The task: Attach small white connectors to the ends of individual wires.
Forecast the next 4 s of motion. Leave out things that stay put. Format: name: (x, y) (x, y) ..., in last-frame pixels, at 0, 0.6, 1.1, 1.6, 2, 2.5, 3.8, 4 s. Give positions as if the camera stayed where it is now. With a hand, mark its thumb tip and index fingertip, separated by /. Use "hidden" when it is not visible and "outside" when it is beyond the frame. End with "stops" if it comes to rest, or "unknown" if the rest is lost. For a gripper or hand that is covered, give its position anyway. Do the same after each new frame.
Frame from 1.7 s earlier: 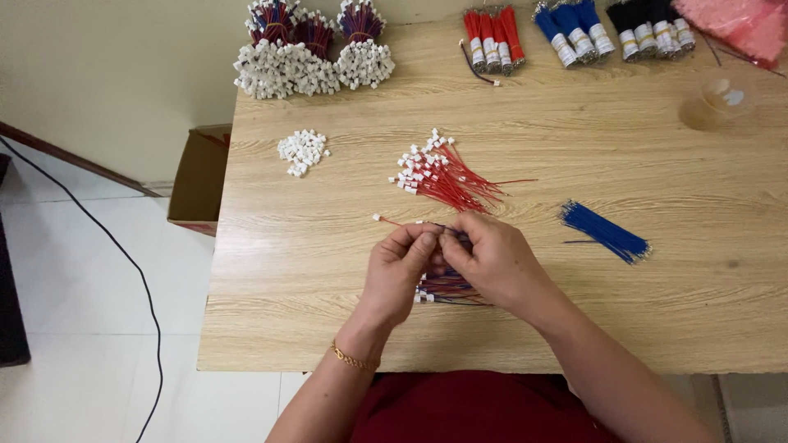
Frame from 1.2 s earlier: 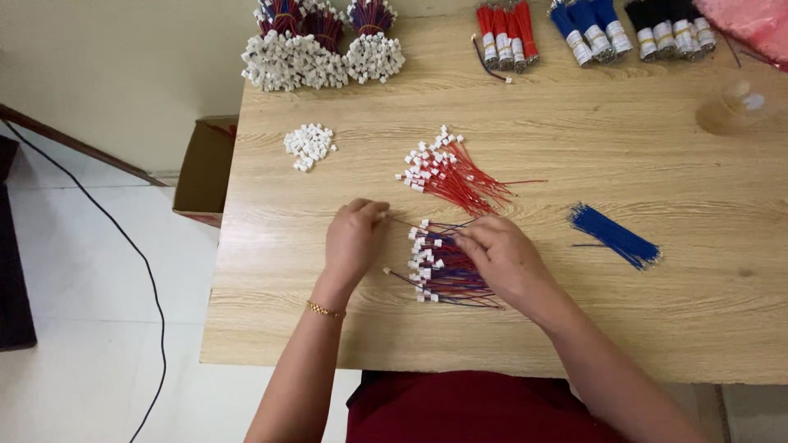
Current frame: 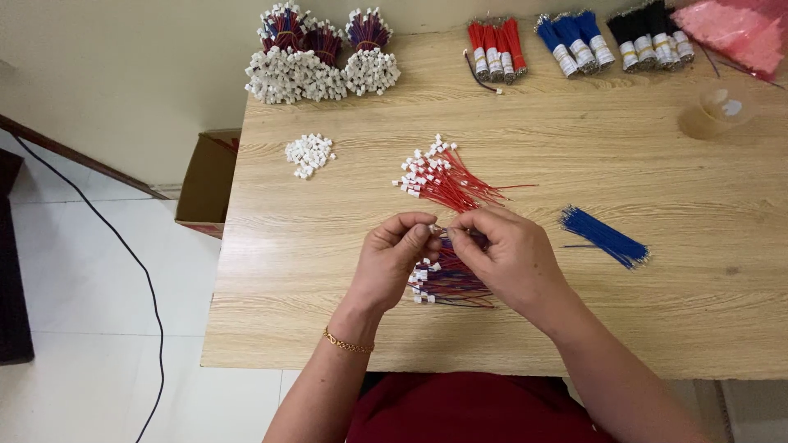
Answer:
pile of red-and-blue wires with white connectors: (448, 273) (448, 273) (448, 273) (448, 273) (448, 273) (460, 257) (354, 249) (360, 238)
small bunch of blue wires: hidden hidden hidden hidden hidden hidden (599, 212) (633, 191)
left hand: (425, 227)/(433, 221) (427, 230)/(434, 224) (430, 231)/(435, 225) (431, 231)/(438, 225) (436, 232)/(442, 226) (437, 237)/(431, 223) (345, 271)/(347, 240) (366, 254)/(352, 207)
right hand: (451, 230)/(450, 228) (454, 233)/(455, 235) (452, 232)/(458, 235) (458, 228)/(463, 231) (450, 230)/(452, 235) (524, 223)/(520, 213) (603, 218)/(611, 214) (635, 199)/(639, 197)

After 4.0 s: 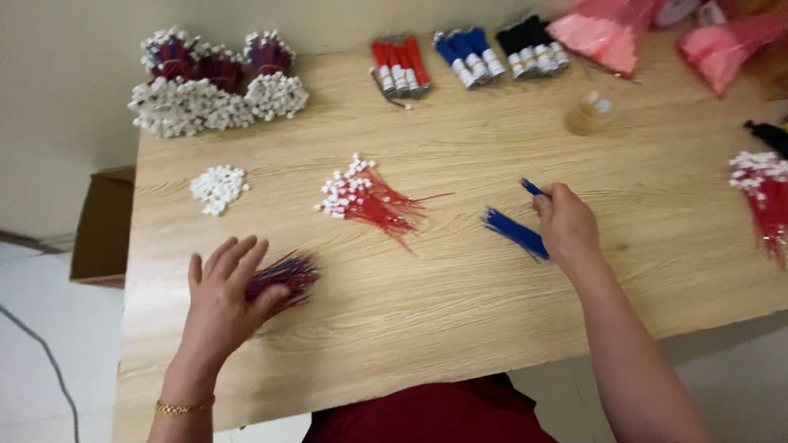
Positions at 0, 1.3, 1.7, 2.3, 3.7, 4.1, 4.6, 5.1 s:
pile of red-and-blue wires with white connectors: (278, 278) (265, 298) stops
pile of red wires with white connectors: (369, 199) (392, 232) (388, 240) (388, 240) (382, 246) (387, 236) stops
small bunch of blue wires: (536, 191) (447, 267) (421, 301) (432, 291) (402, 231) (400, 292) (408, 301) (414, 291)
wire lead with white connector: hidden hidden hidden (352, 256) (284, 253) (360, 264) (385, 280) (391, 283)
left hand: (291, 292)/(269, 245) (401, 269)/(384, 223) (375, 290)/(382, 275) (347, 269)/(344, 266) (255, 287)/(254, 283) (347, 288)/(341, 276) (364, 289)/(373, 280) (374, 288)/(380, 280)
right hand: (538, 198)/(542, 196) (455, 275)/(445, 262) (422, 300)/(412, 299) (418, 303)/(424, 304) (391, 232)/(398, 237) (374, 303)/(375, 287) (386, 306)/(386, 298) (397, 296)/(402, 289)

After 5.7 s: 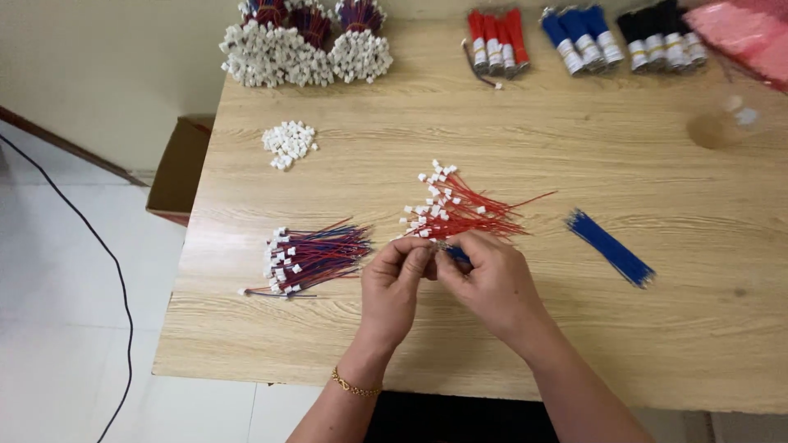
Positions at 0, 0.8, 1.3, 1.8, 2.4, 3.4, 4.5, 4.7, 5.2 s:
small bunch of blue wires: (457, 253) (472, 212) (468, 195) (465, 197) (471, 192) (468, 212) (524, 186) (468, 246) (463, 211)
wire lead with white connector: (437, 245) (448, 298) stops
wire lead with white connector: hidden hidden (430, 198) (438, 195) (438, 199) (435, 209) (444, 257) (447, 285) (454, 286)
left hand: (422, 248)/(428, 243) (408, 221)/(407, 204) (424, 195)/(424, 189) (434, 195)/(432, 188) (428, 195)/(430, 193) (426, 211)/(424, 192) (422, 262)/(421, 246) (421, 280)/(426, 273) (407, 207)/(407, 193)
right hand: (439, 255)/(444, 251) (465, 221)/(464, 219) (454, 191)/(453, 198) (444, 199)/(445, 201) (445, 198)/(448, 190) (449, 218)/(452, 209) (506, 188)/(502, 198) (454, 254)/(471, 252) (446, 215)/(457, 206)

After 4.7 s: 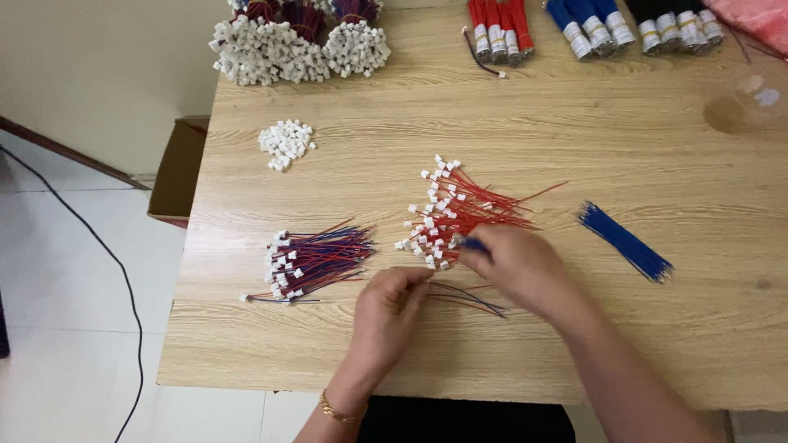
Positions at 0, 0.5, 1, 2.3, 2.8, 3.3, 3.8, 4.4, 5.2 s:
small bunch of blue wires: (474, 246) (468, 210) (501, 197) (498, 188) (490, 196) (483, 198) (485, 199) (482, 207) (548, 180)
wire lead with white connector: hidden hidden (427, 157) (458, 187) (456, 197) (458, 200) (462, 202) (459, 210) (456, 257)
left hand: (426, 285)/(430, 276) (409, 207)/(409, 193) (420, 162)/(422, 154) (449, 194)/(454, 184) (444, 199)/(452, 185) (446, 203)/(455, 191) (451, 206)/(459, 193) (448, 210)/(457, 198) (422, 257)/(426, 248)
right hand: (459, 256)/(477, 253) (450, 215)/(461, 204) (501, 200)/(489, 210) (474, 196)/(475, 192) (468, 201)/(473, 192) (471, 206)/(477, 197) (474, 204)/(481, 195) (470, 215)/(473, 204) (540, 185)/(522, 190)

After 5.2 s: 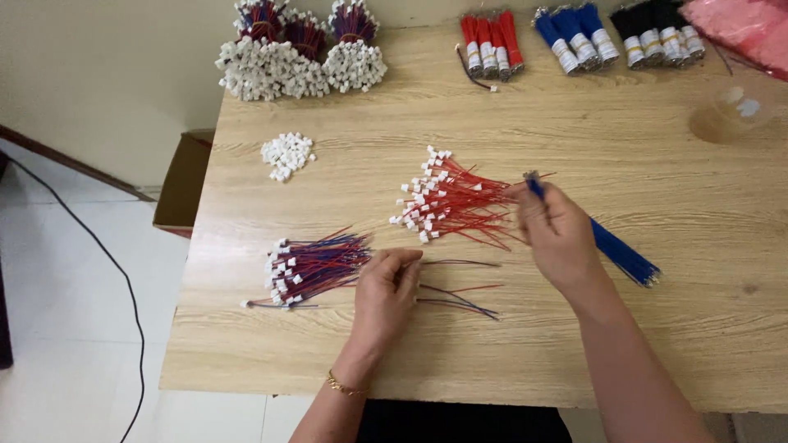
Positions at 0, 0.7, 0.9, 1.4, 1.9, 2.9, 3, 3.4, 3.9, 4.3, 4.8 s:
small bunch of blue wires: (536, 187) (490, 211) (478, 206) (453, 222) (464, 205) (473, 208) (472, 210) (470, 230) (535, 177) (508, 190) (498, 195)
wire lead with white connector: hidden (406, 200) (407, 182) (428, 217) (433, 205) (442, 217) (445, 218) (445, 233) (457, 283) stops
left hand: (417, 262)/(421, 253) (392, 214)/(393, 201) (378, 200)/(382, 188) (426, 225)/(425, 217) (421, 215)/(424, 201) (429, 218)/(436, 202) (433, 219)/(439, 203) (437, 237)/(442, 225) (421, 210)/(424, 198) (443, 217)/(443, 210) (409, 199)/(407, 187)
right hand: (528, 192)/(511, 196) (481, 215)/(476, 220) (467, 205)/(460, 205) (437, 226)/(437, 232) (443, 211)/(440, 197) (458, 217)/(462, 206) (460, 219)/(463, 209) (456, 236)/(456, 231) (526, 180)/(515, 190) (505, 194)/(500, 207) (497, 199)/(487, 209)

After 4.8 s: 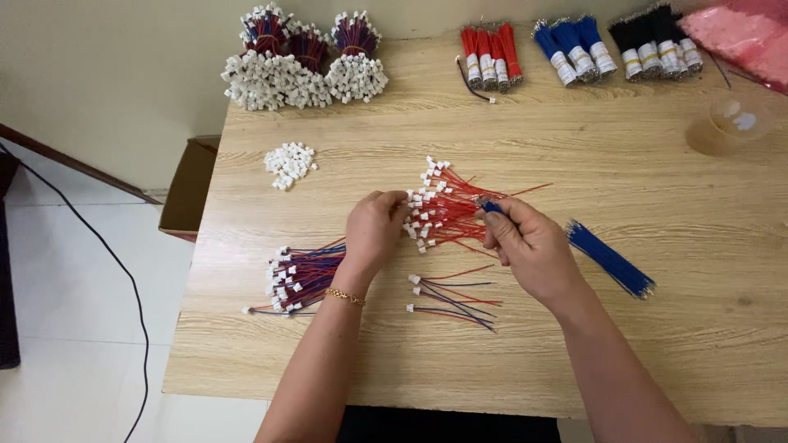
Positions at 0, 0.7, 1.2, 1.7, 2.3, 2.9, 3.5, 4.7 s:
small bunch of blue wires: (491, 208) (466, 220) (477, 230) (482, 229) (471, 232) (459, 239) (505, 203) (475, 237)
wire lead with white connector: (415, 199) (442, 220) (443, 225) (441, 223) (442, 231) (439, 237) (456, 274) (456, 274)
wire lead with white connector: hidden hidden hidden hidden hidden hidden (409, 224) (447, 236)
left hand: (407, 209)/(405, 197) (440, 226)/(439, 211) (432, 225)/(439, 226) (430, 226)/(430, 207) (429, 230)/(428, 208) (431, 239)/(427, 221) (407, 230)/(404, 214) (447, 240)/(442, 226)
right hand: (490, 212)/(481, 222) (461, 221)/(454, 225) (453, 236)/(452, 229) (456, 234)/(458, 228) (458, 239)/(460, 227) (447, 248)/(452, 234) (501, 212)/(495, 219) (463, 244)/(463, 243)

